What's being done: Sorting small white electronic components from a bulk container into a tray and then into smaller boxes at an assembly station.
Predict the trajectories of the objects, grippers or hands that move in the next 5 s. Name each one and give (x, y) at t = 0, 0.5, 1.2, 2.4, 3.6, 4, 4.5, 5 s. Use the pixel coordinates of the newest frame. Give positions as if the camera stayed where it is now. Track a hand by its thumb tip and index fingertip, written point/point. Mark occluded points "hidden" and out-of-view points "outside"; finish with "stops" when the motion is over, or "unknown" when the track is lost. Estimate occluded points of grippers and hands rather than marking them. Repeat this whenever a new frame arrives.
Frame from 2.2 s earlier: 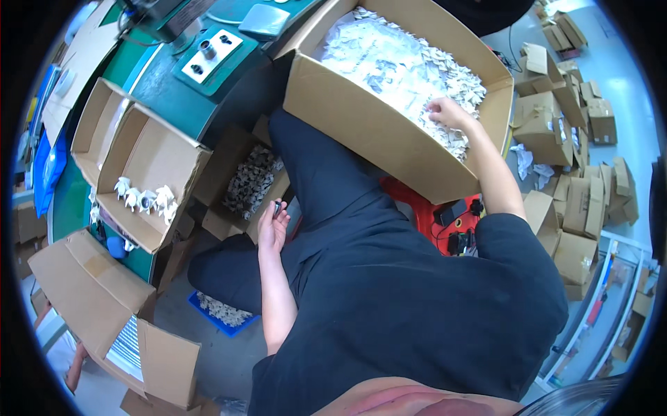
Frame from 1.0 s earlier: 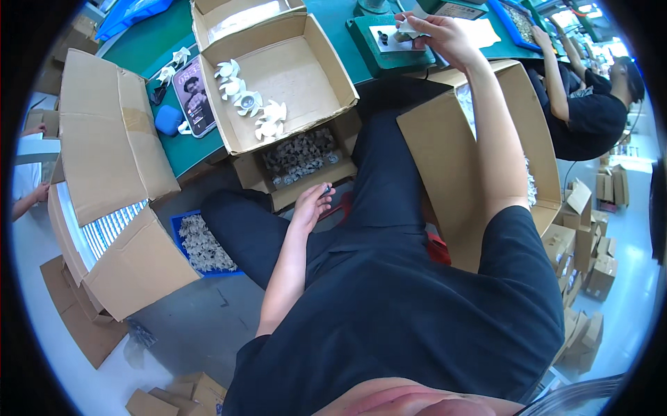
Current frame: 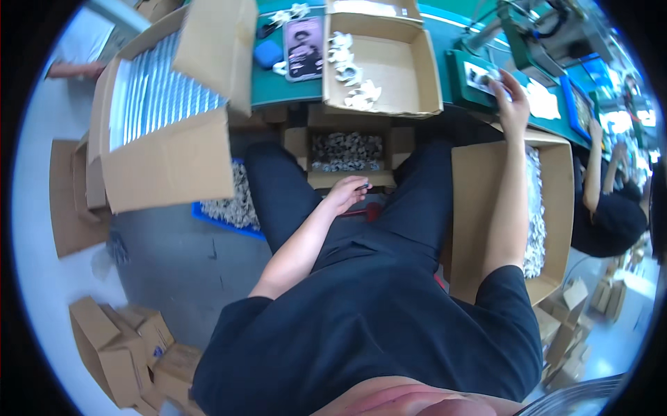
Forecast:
white plastic fan impeller: (494, 83) (392, 97) (407, 94) stops
white plastic fan impeller: hidden hidden hidden (515, 238) (490, 64) (486, 72) (490, 81) (383, 50)
small metal ring: (368, 186) (380, 178) (502, 74) (485, 64) (485, 64) hidden hidden hidden
small metal ring: hidden hidden (407, 162) (393, 171) (371, 166) (370, 171) (364, 185) (366, 177)
left hand: (363, 178)/(366, 178) (374, 178)/(381, 176) (393, 154)/(403, 158) (389, 163)/(390, 167) (368, 161)/(370, 166) (369, 166)/(370, 170) (365, 176)/(365, 180) (358, 169)/(365, 173)
right hand: (491, 82)/(491, 72) (431, 119)/(437, 104) (497, 70)/(501, 68) (517, 242)/(517, 238) (498, 69)/(498, 61) (505, 65)/(506, 66) (488, 73)/(498, 67) (395, 159)/(399, 143)

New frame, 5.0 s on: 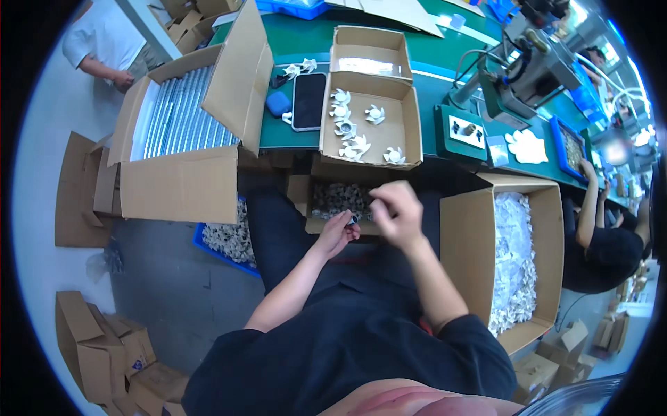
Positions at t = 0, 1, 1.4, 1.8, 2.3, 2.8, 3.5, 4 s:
white plastic fan impeller: hidden hidden hidden hidden hidden hidden (508, 298) (518, 170)
small metal ring: (353, 218) (466, 120) (472, 117) (479, 112) stops
small metal ring: hidden (367, 220) (378, 214) (374, 207) (381, 213) (365, 214) (372, 204) (370, 211)
left hand: (347, 211)/(354, 215) (367, 210)/(368, 219) (379, 207)/(378, 215) (373, 199)/(373, 208) (382, 206)/(379, 215) (368, 205)/(366, 214) (375, 197)/(373, 205) (373, 203)/(370, 211)
right hand: (375, 200)/(378, 186) (471, 120)/(473, 114) (471, 117)/(474, 109) (519, 261)/(522, 260) (507, 304)/(506, 303) (501, 303)/(505, 304) (504, 304)/(505, 304) (522, 174)/(521, 166)

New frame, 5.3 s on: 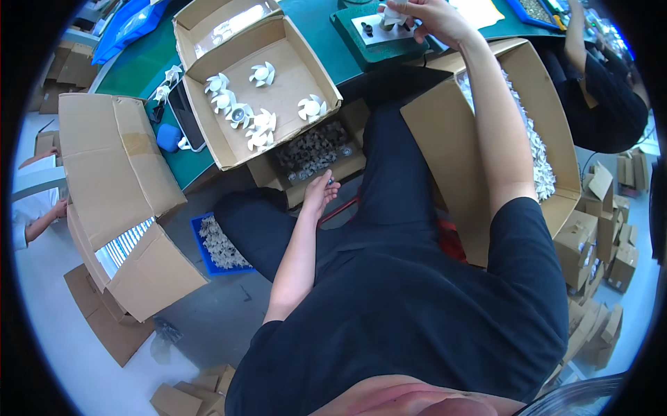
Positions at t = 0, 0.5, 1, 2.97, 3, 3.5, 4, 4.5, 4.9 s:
white plastic fan impeller: (394, 16) (389, 19) (393, 28) (281, 117) stops
white plastic fan impeller: hidden hidden hidden (525, 203) (525, 201) (494, 140) (384, 19) (389, 20) (400, 22)
small metal ring: (330, 179) (328, 183) (334, 181) (383, 22) (383, 22) (383, 22) (383, 22) (383, 22) hidden
left hand: (328, 171)/(332, 180) (324, 176)/(329, 184) (324, 182)/(332, 189) (108, 170)/(101, 160) (104, 176)/(96, 167) (103, 205)/(91, 202) (101, 206)/(101, 208) (100, 200)/(99, 198) (101, 199)/(87, 188)
right hand: (394, 7)/(403, 23) (415, 5)/(413, 4) (388, 42)/(394, 20) (524, 203)/(527, 201) (522, 200)/(525, 199) (438, 31)/(440, 25) (381, 23)/(381, 11) (391, 24)/(388, 14) (404, 30)/(401, 17)

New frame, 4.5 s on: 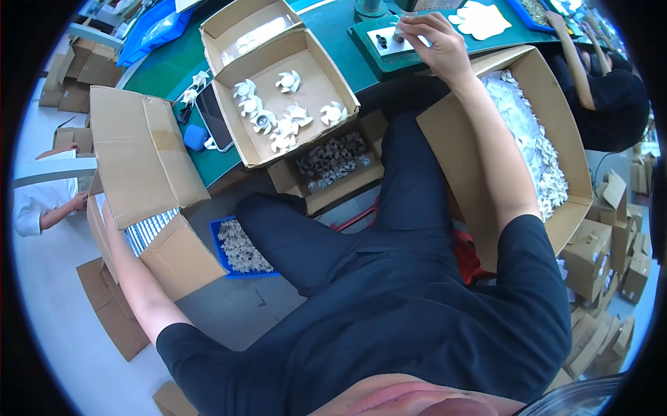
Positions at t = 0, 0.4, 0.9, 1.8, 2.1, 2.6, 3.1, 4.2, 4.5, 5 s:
white plastic fan impeller: (401, 28) (411, 30) (409, 34) (428, 44) (305, 93) (269, 101) stops
long stack of metal rings: hidden hidden hidden hidden hidden (117, 213) (105, 270) (356, 238) (351, 231) (384, 207)
small metal ring: hidden hidden hidden hidden hidden hidden hidden (410, 50) (410, 34) (398, 23)
left hand: (120, 191)/(118, 190) (120, 190)/(107, 179) (118, 189)/(114, 198) (111, 200)/(108, 203) (108, 211)/(106, 215) (109, 204)/(108, 211) (85, 266)/(101, 251) (354, 221)/(372, 209) (351, 213)/(369, 201) (378, 192)/(390, 180)
right hand: (404, 32)/(401, 23) (415, 37)/(412, 25) (435, 32)/(433, 26) (400, 44)/(405, 28) (317, 108)/(302, 86) (410, 182)/(410, 182) (351, 212)/(349, 210) (409, 70)/(409, 55) (405, 35)/(407, 25) (498, 55)/(492, 42)

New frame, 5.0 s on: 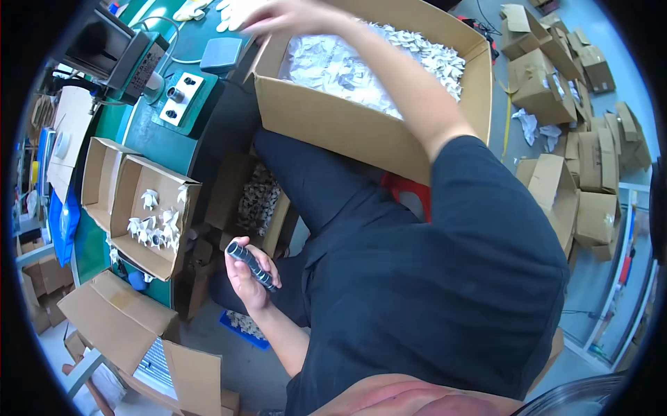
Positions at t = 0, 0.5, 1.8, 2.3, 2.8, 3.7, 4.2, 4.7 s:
white plastic fan impeller: hidden (427, 69) (172, 104) (189, 103) (156, 209) (175, 240) stops
long stack of metal rings: (252, 266) (255, 237) (238, 278) (247, 289) (250, 291) (242, 281) (250, 255) (254, 241)
small metal ring: hidden hidden hidden hidden (239, 264) (176, 109) (175, 103) (175, 103)
left hand: (234, 262)/(245, 239) (242, 224)/(252, 209) (225, 272)/(236, 256) (233, 280)/(242, 262) (235, 285)/(246, 266) (223, 273)/(238, 249) (228, 243)/(243, 224) (237, 229)/(250, 214)
right hand: (253, 36)/(246, 28) (432, 71)/(426, 65) (160, 103)/(166, 102) (190, 73)/(188, 70) (152, 230)/(134, 212) (166, 123)/(169, 112) (199, 74)/(205, 67) (431, 106)/(431, 102)

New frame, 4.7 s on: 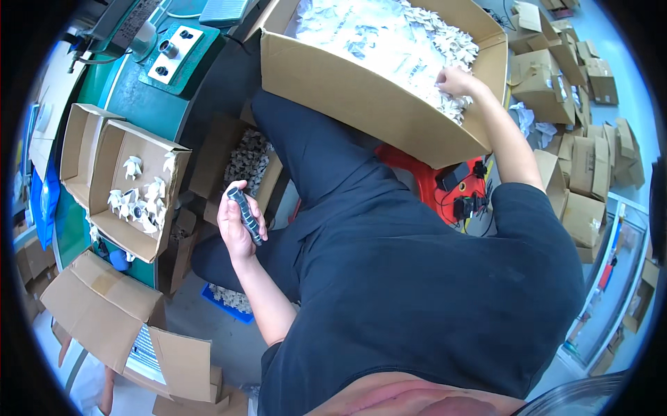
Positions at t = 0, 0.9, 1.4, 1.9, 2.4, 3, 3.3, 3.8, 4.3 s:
white plastic fan impeller: (441, 81) (170, 54) (160, 58) (159, 58) (173, 52) (144, 188) stops
long stack of metal rings: (246, 215) (233, 268) (225, 259) (228, 266) (231, 273) (229, 271) (228, 262) (237, 223) (240, 211)
small metal ring: hidden hidden hidden hidden (217, 248) (217, 247) (164, 72) (167, 52) (167, 52)
left hand: (228, 201)/(242, 183) (215, 257)/(227, 237) (208, 248)/(220, 228) unknown
right hand: (441, 86)/(441, 83) (170, 38)/(164, 38) (143, 61)/(153, 59) (158, 46)/(161, 45) (158, 78)/(152, 63) (213, 261)/(197, 257) (158, 81)/(154, 70) (239, 2)/outside (446, 90)/(441, 86)

